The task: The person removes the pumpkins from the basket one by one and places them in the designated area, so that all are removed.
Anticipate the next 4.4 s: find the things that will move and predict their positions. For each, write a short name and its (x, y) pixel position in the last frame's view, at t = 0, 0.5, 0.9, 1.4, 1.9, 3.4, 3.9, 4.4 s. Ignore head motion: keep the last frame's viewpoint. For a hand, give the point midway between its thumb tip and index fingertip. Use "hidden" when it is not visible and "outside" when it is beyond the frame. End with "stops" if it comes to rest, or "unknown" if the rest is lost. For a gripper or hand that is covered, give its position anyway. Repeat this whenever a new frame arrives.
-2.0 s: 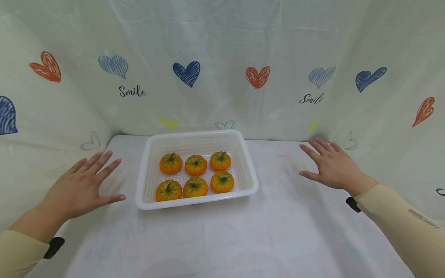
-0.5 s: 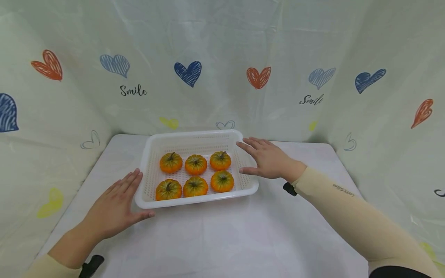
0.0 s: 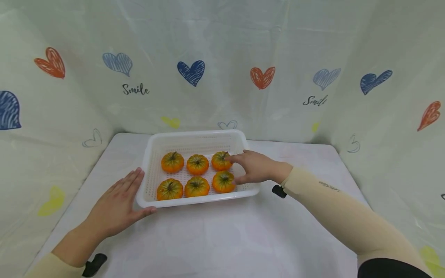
small orange pumpkin: (224, 182) (224, 182) (223, 182) (221, 183) (219, 184) (258, 141) (267, 150) (263, 154)
right hand: (227, 173) (224, 181) (223, 183) (219, 184) (218, 186) (258, 143) (268, 152) (263, 155)

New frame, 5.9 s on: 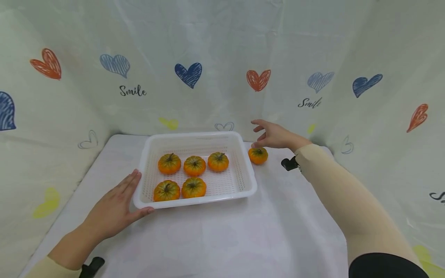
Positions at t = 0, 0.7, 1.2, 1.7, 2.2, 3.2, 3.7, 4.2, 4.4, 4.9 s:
small orange pumpkin: (218, 162) (218, 162) (218, 162) (216, 163) (215, 163) (213, 165) (212, 166) (212, 165) (212, 164) (214, 149)
right hand: (250, 134) (218, 151) (218, 157) (217, 161) (216, 161) (212, 165) (211, 166) (211, 166) (211, 165) (213, 150)

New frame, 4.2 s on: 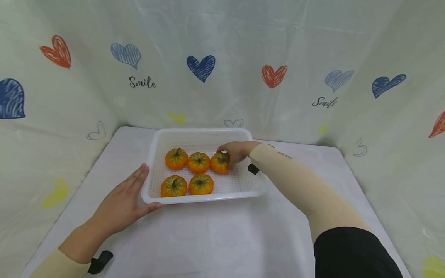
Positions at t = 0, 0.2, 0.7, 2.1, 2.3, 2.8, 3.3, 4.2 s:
small orange pumpkin: (220, 162) (221, 162) (223, 146) (293, 139) (296, 143) (293, 150) (288, 154) (287, 153)
right hand: (220, 163) (220, 162) (222, 147) (292, 140) (295, 144) (293, 151) (289, 155) (288, 155)

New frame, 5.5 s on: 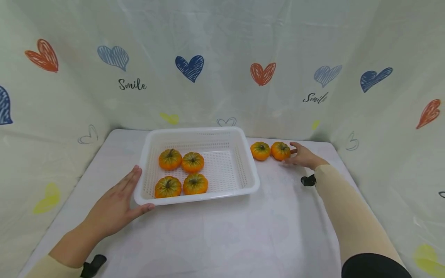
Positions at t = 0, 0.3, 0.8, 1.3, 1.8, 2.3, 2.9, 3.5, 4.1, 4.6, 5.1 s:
small orange pumpkin: (193, 162) (193, 162) (193, 162) (193, 162) (193, 162) (193, 162) (192, 162) (192, 161) (192, 162) (195, 157) (202, 150)
right hand: (287, 152) (294, 142) (265, 114) (209, 127) (197, 147) (194, 157) (191, 162) (190, 162) (190, 163) (194, 157) (201, 150)

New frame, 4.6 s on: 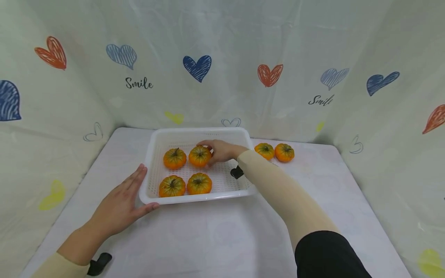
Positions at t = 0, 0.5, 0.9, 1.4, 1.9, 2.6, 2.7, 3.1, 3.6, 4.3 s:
small orange pumpkin: (200, 157) (208, 150) (221, 143) (254, 141) (287, 143) (305, 147) (307, 147) (310, 150) (311, 152) (307, 154)
right hand: (198, 157) (206, 150) (219, 143) (253, 141) (286, 142) (304, 148) (305, 148) (309, 151) (311, 154) (308, 155)

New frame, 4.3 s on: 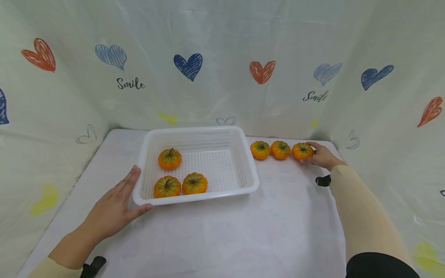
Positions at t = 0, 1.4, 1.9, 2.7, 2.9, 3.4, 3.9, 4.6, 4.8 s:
right hand: (304, 152) (304, 153) (313, 152) (267, 123) (240, 125) (199, 145) (192, 162) (192, 181) (192, 183)

